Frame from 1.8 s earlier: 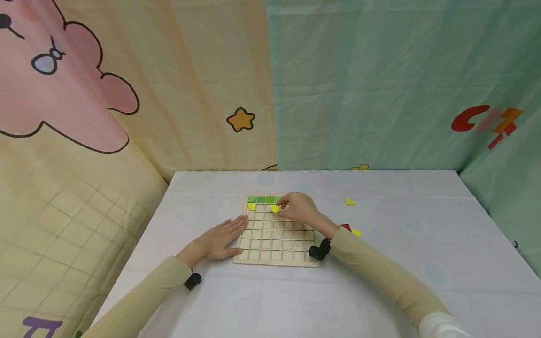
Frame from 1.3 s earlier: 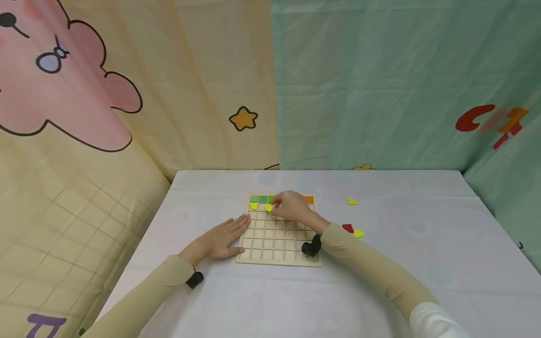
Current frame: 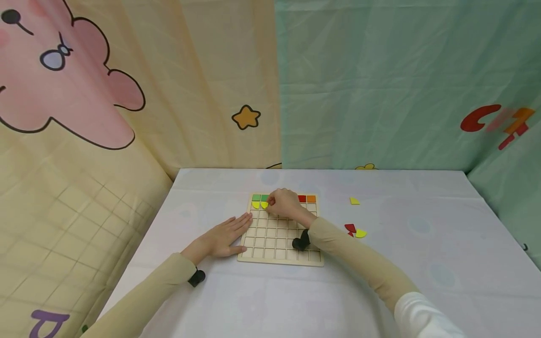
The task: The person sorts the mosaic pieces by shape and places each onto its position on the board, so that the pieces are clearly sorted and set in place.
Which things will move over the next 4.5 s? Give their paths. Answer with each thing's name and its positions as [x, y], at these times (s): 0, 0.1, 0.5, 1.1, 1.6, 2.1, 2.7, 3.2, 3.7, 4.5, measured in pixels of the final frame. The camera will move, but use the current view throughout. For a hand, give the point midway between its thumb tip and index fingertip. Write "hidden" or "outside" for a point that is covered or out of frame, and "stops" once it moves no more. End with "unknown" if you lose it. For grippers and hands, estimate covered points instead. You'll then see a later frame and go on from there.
right hand: [264, 207] [264, 207] [264, 207] [264, 207] [265, 207] [271, 200] [293, 198] [313, 197] [326, 199] [347, 209]

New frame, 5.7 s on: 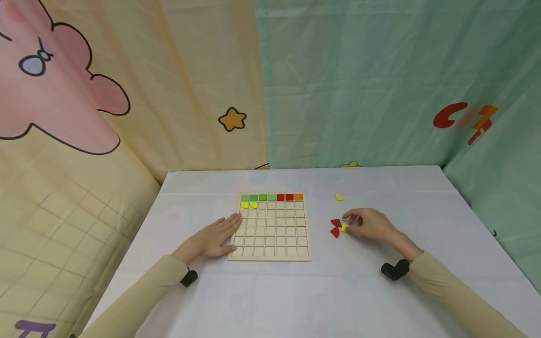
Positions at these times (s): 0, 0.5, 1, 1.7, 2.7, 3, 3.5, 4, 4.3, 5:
yellow quarter-circle mosaic piece: [345, 227] [345, 228] [345, 230] [345, 231] [344, 231] [342, 229] [331, 223] [315, 217] [306, 214] [284, 211]
right hand: [344, 226] [345, 229] [347, 233] [350, 235] [349, 235] [346, 233] [335, 227] [317, 219] [309, 217] [286, 212]

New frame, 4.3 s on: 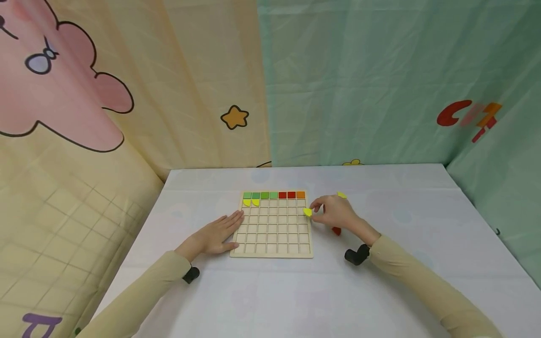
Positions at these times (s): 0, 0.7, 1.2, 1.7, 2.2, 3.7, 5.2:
yellow quarter-circle mosaic piece: [308, 212] [286, 209] [274, 207] [268, 203] stops
right hand: [311, 214] [288, 210] [275, 210] [269, 204] [266, 203] [270, 201] [314, 198]

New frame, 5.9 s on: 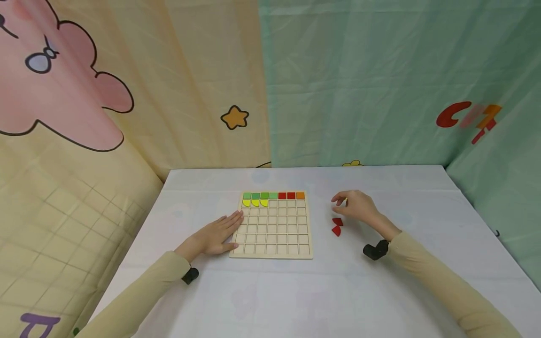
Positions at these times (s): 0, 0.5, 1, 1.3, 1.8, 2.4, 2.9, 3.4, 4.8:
red quarter-circle mosaic piece: [337, 222] [337, 222] [337, 222] [337, 221] [337, 221] [336, 220] [330, 213] [318, 206] [288, 200]
right hand: [332, 208] [340, 214] [343, 221] [343, 223] [341, 225] [341, 224] [333, 217] [320, 210] [290, 203]

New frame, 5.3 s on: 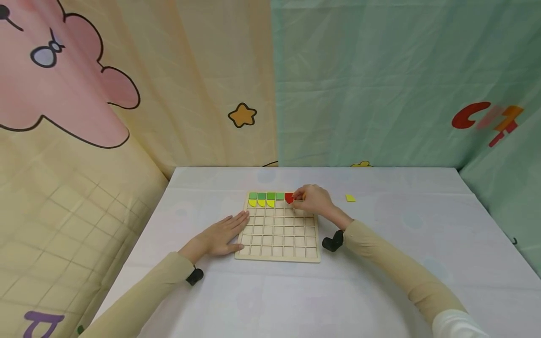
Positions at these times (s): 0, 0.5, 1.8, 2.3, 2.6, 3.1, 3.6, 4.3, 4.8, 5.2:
right hand: [290, 203] [285, 204] [280, 205] [279, 205] [279, 205] [287, 203] [302, 205] [330, 212] [342, 220] [344, 228]

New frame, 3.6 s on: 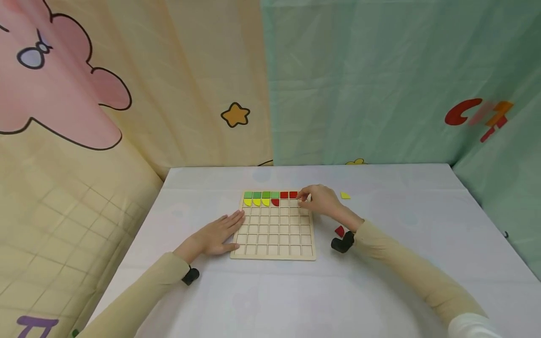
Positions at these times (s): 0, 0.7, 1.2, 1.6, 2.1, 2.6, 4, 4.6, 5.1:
red quarter-circle mosaic piece: [340, 231] [340, 231] [340, 231] [340, 231] [340, 232] [341, 235] [339, 234] [333, 223] [324, 217]
right hand: [297, 203] [325, 210] [337, 217] [339, 225] [339, 233] [341, 236] [343, 237] [336, 227] [327, 221]

